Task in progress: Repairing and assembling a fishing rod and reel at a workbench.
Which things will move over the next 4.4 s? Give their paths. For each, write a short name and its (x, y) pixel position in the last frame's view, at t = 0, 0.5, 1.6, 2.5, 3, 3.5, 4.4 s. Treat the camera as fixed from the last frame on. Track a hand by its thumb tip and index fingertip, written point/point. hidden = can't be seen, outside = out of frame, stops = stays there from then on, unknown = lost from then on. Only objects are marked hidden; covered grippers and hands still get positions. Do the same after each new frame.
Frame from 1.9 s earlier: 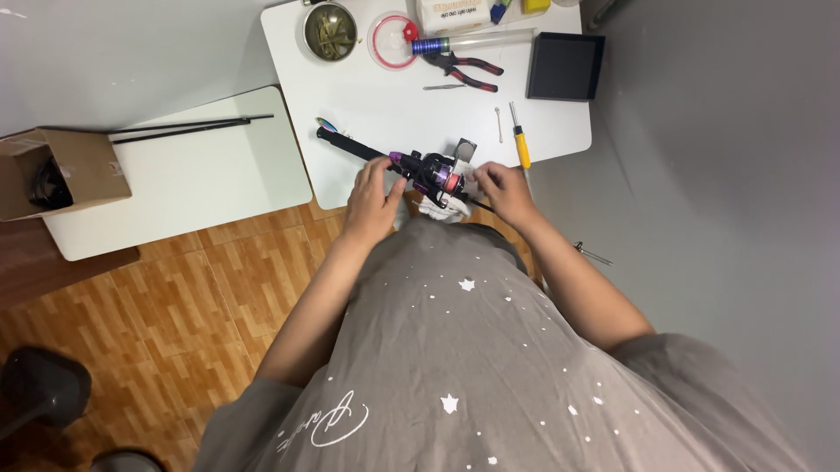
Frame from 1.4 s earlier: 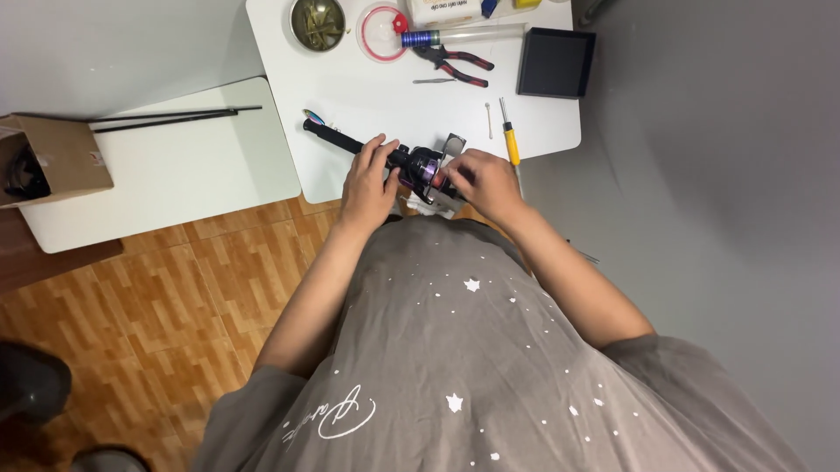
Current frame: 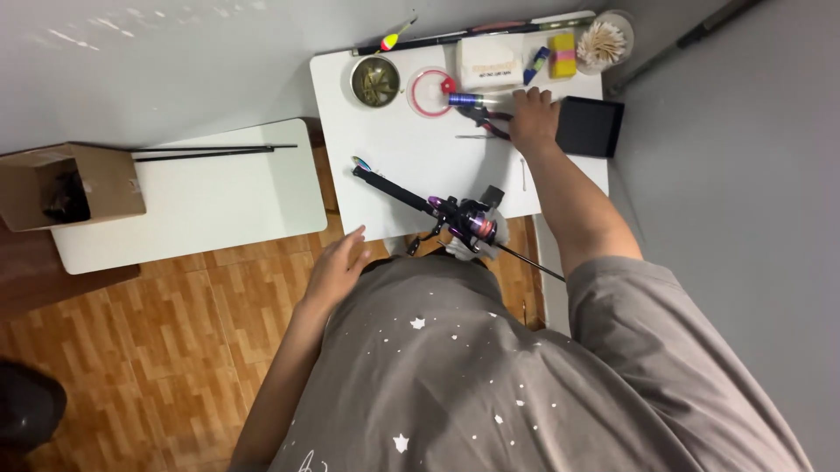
clear plastic tube with blue label: (499, 100) (485, 116) (468, 221) (463, 222) (463, 218) (462, 217) (451, 203)
left hand: (369, 252)/(361, 226) (372, 223)/(376, 203) (433, 239)/(430, 214) (427, 241)/(424, 216) (425, 234)/(424, 211) (424, 234)/(424, 211) (425, 214)/(423, 194)
right hand: (514, 123)/(518, 95) (503, 128)/(504, 112) (493, 247)/(487, 214) (468, 246)/(470, 229) (463, 259)/(464, 256) (496, 258)/(496, 258) (522, 234)/(521, 233)

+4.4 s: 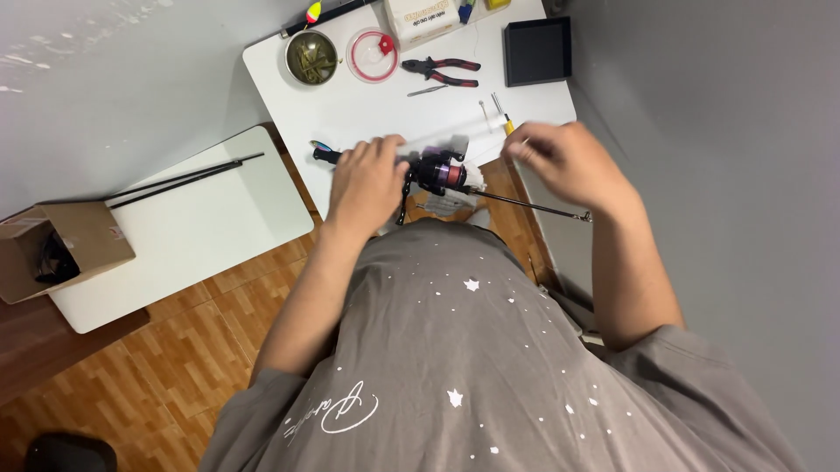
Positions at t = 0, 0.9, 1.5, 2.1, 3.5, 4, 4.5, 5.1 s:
clear plastic tube with blue label: (427, 143) (416, 124) (437, 151) (442, 145) (459, 196) (439, 162) (457, 196) (468, 212)
left hand: (405, 164)/(398, 144) (386, 155)/(377, 136) (407, 172)/(404, 149) (411, 168)/(407, 148) (456, 207)/(448, 184) (447, 175)/(442, 145) (455, 209)/(452, 183) (465, 227)/(469, 197)
right hand: (505, 152)/(504, 154) (452, 204)/(457, 171) (474, 175)/(474, 181) (462, 205)/(459, 219) (510, 154)/(506, 167) (451, 244)/(462, 238) (481, 203)/(479, 202) (480, 179)/(479, 183)

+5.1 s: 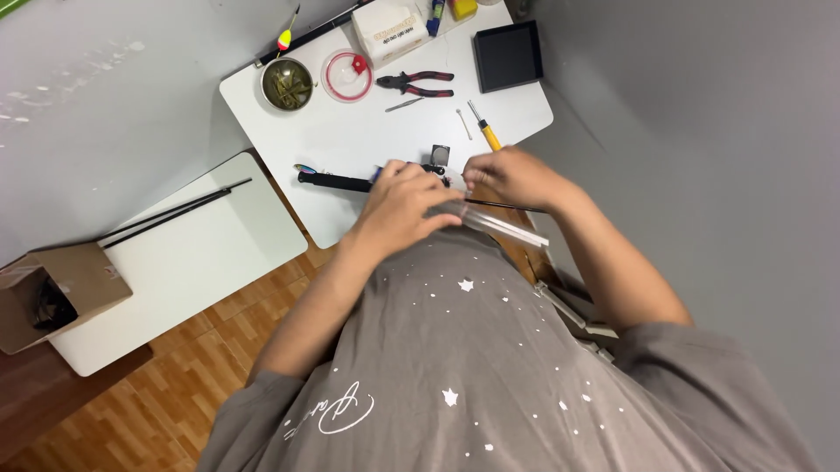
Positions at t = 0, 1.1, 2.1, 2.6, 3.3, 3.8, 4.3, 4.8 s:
clear plastic tube with blue label: (459, 211) (442, 187) (447, 220) stops
left hand: (458, 226)/(460, 197) (439, 197)/(446, 174) (448, 231)/(450, 207) (446, 228)/(443, 210) (445, 230)/(443, 211) (448, 232)/(444, 215) (448, 233)/(446, 215) (450, 231)/(442, 225)
right hand: (469, 179)/(468, 183) (447, 231)/(451, 239) (454, 225)/(460, 242) (500, 184)/(487, 165) (456, 195)/(455, 180) (455, 187)/(457, 183) (454, 191)/(460, 181) (513, 178)/(508, 168)

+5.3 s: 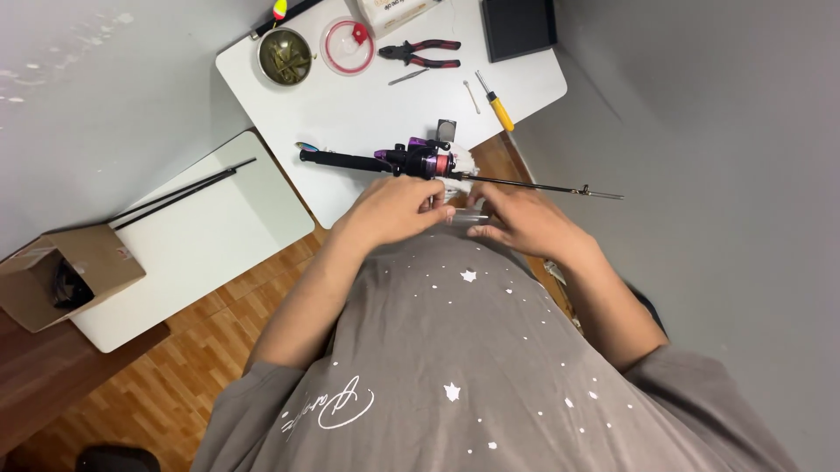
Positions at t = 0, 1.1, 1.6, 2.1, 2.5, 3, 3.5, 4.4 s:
clear plastic tube with blue label: (453, 216) (447, 216) (445, 218) (447, 212) (448, 213) (447, 204) (447, 200) (446, 192)
thin pink fishing line: (451, 214) hidden hidden (447, 211) (449, 211) (448, 204) (445, 200) (446, 192)
left hand: (452, 214)/(433, 208) (454, 219)/(434, 200) (447, 233)/(446, 213) (441, 232)/(437, 197) (441, 224)/(435, 204) (433, 214)/(429, 200) (430, 211)/(423, 195) (433, 198)/(436, 172)
right hand: (470, 237)/(474, 207) (454, 230)/(456, 208) (447, 225)/(459, 208) (458, 221)/(457, 206) (460, 225)/(466, 204) (460, 225)/(465, 194) (458, 218)/(459, 188) (454, 211)/(464, 181)

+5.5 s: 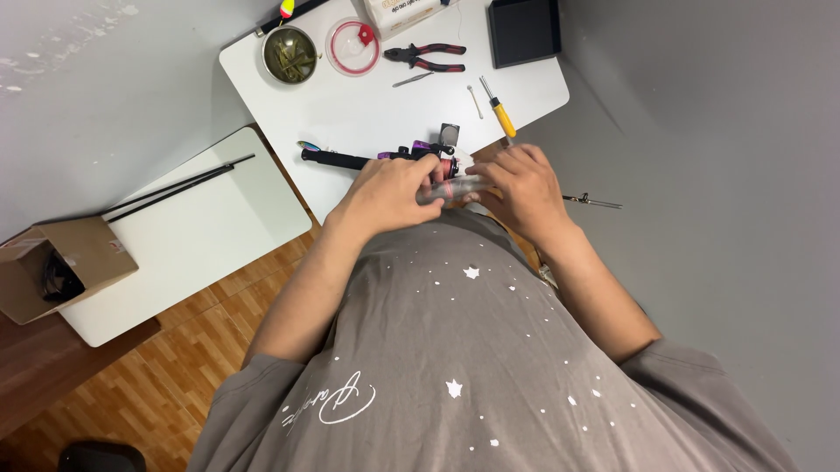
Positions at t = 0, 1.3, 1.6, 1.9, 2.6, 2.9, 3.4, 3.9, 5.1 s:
clear plastic tube with blue label: (450, 189) (452, 184) (452, 183) (455, 173) (465, 177) (466, 203) (453, 225) stops
thin pink fishing line: (449, 189) (452, 184) (452, 182) (452, 173) (458, 179) (460, 203) (452, 223) stops
left hand: (439, 203)/(435, 179) (433, 204)/(440, 168) (436, 202)/(438, 169) (429, 192)/(434, 159) (441, 197)/(444, 169) (456, 219)/(448, 194) (437, 239)/(440, 213) (438, 238)/(443, 213) (434, 241)/(435, 213)
right hand: (472, 199)/(472, 172) (469, 197)/(487, 175) (468, 195)/(485, 171) (468, 187)/(490, 157) (446, 183)/(439, 192) (447, 197)/(444, 196) (490, 192)/(484, 194) (473, 185)/(470, 186) (449, 219)/(424, 215)

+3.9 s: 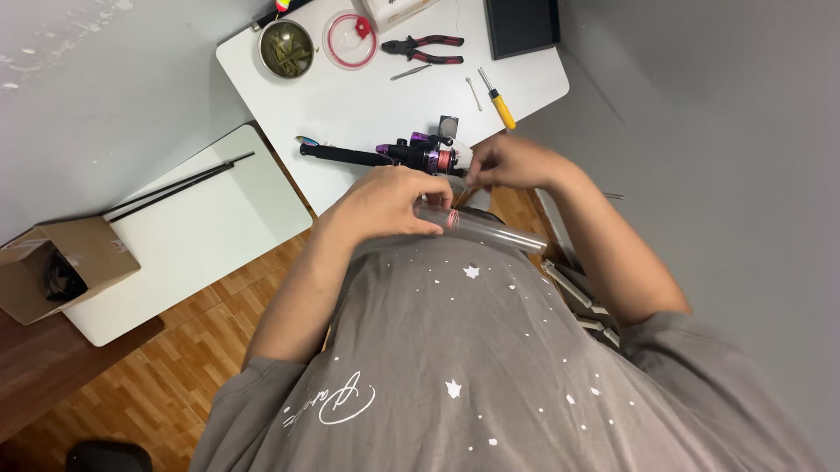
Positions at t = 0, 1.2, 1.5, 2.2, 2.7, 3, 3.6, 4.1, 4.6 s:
clear plastic tube with blue label: (454, 222) (450, 222) (448, 221) (447, 191) (445, 162) (453, 190) (452, 208) (450, 185) (455, 207)
thin pink fishing line: (453, 218) (447, 220) (445, 220) (437, 191) (436, 165) (447, 191) (445, 206) (445, 187) (450, 207)
left hand: (437, 233)/(441, 207) (432, 236)/(433, 207) (430, 236)/(432, 207) (423, 204)/(422, 184) (434, 180)/(414, 164) (441, 208)/(437, 188) (439, 223)/(440, 202) (441, 202)/(435, 182) (445, 224)/(442, 203)
right hand: (472, 178)/(470, 180) (449, 214)/(423, 209) (438, 211)/(412, 202) (457, 167)/(444, 162) (450, 213)/(466, 207) (454, 191)/(459, 185) (452, 175)/(457, 169) (451, 227)/(471, 224) (472, 195)/(491, 188)

